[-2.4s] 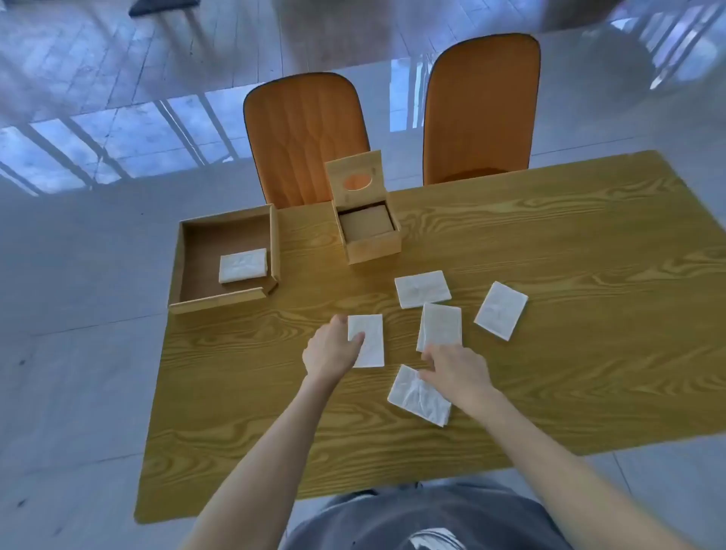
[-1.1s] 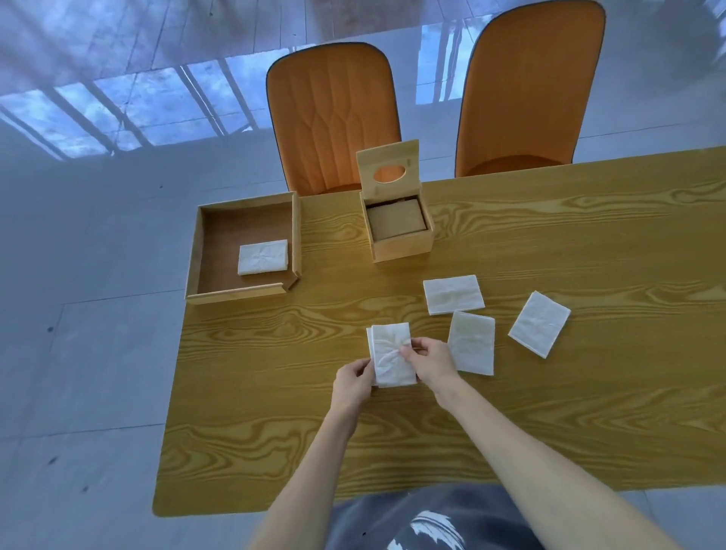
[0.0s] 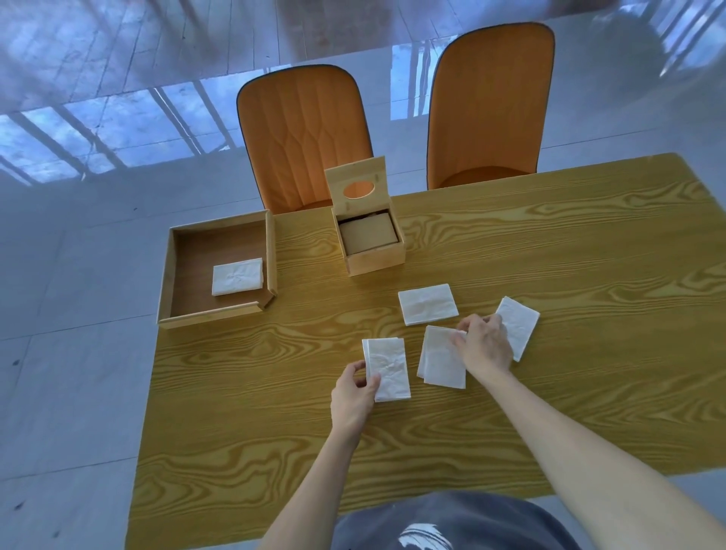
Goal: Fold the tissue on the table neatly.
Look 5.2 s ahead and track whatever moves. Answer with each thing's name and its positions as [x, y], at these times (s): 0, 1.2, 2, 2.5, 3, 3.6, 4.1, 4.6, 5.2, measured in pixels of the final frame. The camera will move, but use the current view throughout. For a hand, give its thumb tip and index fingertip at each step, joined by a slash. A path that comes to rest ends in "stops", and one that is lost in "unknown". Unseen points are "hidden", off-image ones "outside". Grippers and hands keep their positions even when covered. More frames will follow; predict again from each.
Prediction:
white folded tissue: [444, 357] [390, 369] [389, 362] [389, 360] [390, 367] hidden hidden hidden hidden
white folded tissue: [428, 304] [428, 304] [428, 304] [420, 305] [430, 328] [389, 364] [389, 367] [401, 368] [424, 359]
left hand: [378, 370]/[366, 361] [369, 364]/[373, 368] [379, 363]/[372, 363] [378, 362]/[371, 363] [378, 369]/[372, 368] [375, 369]/[373, 370] [379, 366]/[374, 368] [391, 371]/[381, 368] [412, 361]/[403, 357]
right hand: [457, 330]/[465, 326] [392, 346]/[400, 345] [396, 330]/[404, 321] [430, 301]/[423, 292] [438, 316]/[442, 316] [396, 358]/[398, 356] [401, 357]/[410, 355] [420, 355]/[430, 353] [514, 328]/[533, 336]

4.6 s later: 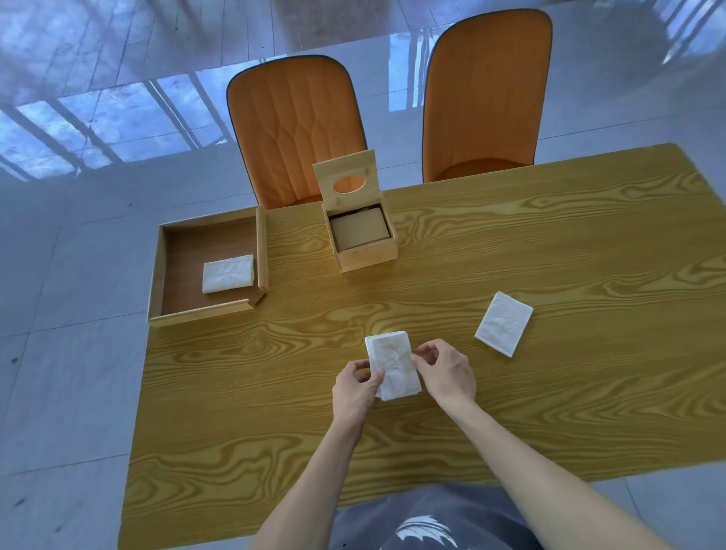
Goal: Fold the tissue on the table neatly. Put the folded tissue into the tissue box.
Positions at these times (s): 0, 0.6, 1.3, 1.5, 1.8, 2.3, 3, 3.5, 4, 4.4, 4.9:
white folded tissue: [394, 364] [417, 355] [412, 355] [409, 356] [398, 370] hidden hidden hidden hidden hidden hidden
white folded tissue: [504, 323] [505, 322] [476, 320] [450, 327] [415, 348] [405, 359] [396, 353] [391, 363] [387, 355] [383, 335] [364, 232]
left hand: [382, 368]/[373, 364] [404, 358]/[395, 353] [401, 358]/[390, 355] [397, 358]/[387, 357] [396, 363]/[387, 362] [392, 356]/[390, 362] [395, 375]/[383, 358] [370, 385]/[378, 365] [364, 375]/[373, 351] [361, 334]/[357, 328] [339, 224]/[334, 227]
right hand: [412, 351]/[422, 349] [507, 324]/[526, 332] [485, 328]/[492, 326] [460, 335]/[465, 333] [427, 353]/[431, 348] [418, 361]/[424, 360] [411, 364]/[416, 357] [402, 371]/[403, 358] [403, 367]/[398, 351] [404, 334]/[401, 327] [384, 219]/[386, 224]

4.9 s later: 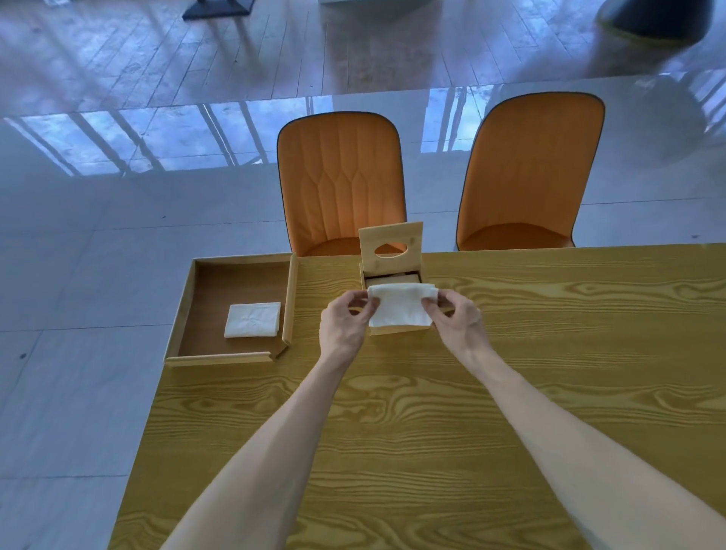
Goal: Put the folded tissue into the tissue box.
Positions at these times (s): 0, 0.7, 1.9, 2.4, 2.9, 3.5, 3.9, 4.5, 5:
white folded tissue: [253, 320] [253, 320] [253, 320] [253, 320] [261, 321] [259, 322] [284, 343] [327, 381] [328, 382]
left hand: [378, 296]/[371, 295] [369, 283]/[362, 285] [278, 357]/[271, 360] [218, 317]/[209, 308] [227, 316]/[216, 307] [233, 321]/[235, 319] [253, 344]/[260, 339] [304, 383]/[306, 379] [307, 387]/[307, 382]
right hand: [426, 296]/[426, 299] [418, 282]/[428, 280] [352, 351]/[356, 337] [262, 325]/[250, 329] [248, 328]/[250, 323] [255, 319]/[270, 299] [276, 347]/[286, 323] [341, 388]/[340, 367] [345, 380]/[341, 375]

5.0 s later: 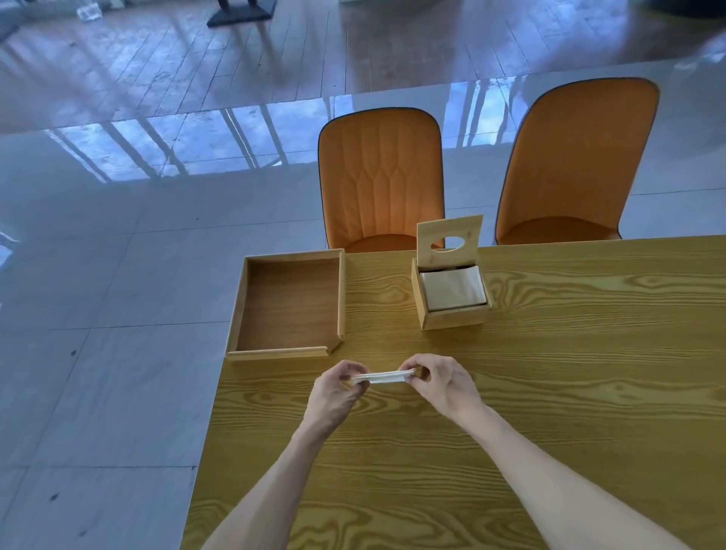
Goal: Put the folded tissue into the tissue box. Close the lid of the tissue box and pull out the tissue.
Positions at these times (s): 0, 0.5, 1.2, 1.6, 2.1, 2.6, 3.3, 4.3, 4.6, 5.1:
white folded tissue: [382, 376] [402, 362] [457, 286] [452, 287] [450, 288] [450, 288] [450, 288] [450, 288] [450, 288] [443, 283]
wooden tissue box lid with oval hole: [448, 242] [448, 242] [448, 242] [448, 242] [448, 242] [448, 242] [454, 269] [452, 283] stops
left hand: [368, 380]/[368, 376] [381, 355]/[378, 350] [433, 272]/[425, 271] [430, 271]/[420, 269] [414, 243]/[412, 249] [420, 220]/[418, 233] [436, 284]/[411, 275] [431, 301]/[415, 286] [434, 296]/[415, 282] [440, 291]/[415, 276]
right hand: [406, 374]/[401, 369] [425, 357]/[424, 351] [482, 273]/[487, 272] [475, 269]/[484, 269] [491, 237]/[492, 251] [480, 213]/[481, 243] [479, 269]/[489, 264] [471, 297]/[491, 275] [455, 280]/[456, 272] [455, 274]/[450, 276]

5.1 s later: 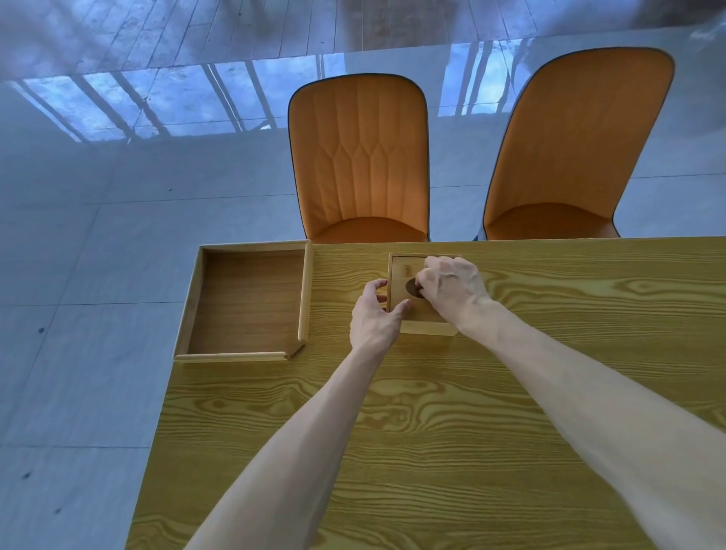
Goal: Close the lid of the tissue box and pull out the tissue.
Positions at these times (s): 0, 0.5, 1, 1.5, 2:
right hand: [428, 278]/[423, 279] [425, 284]/[430, 279] [433, 288]/[437, 286] [447, 277]/[447, 280] [455, 278]/[453, 276]

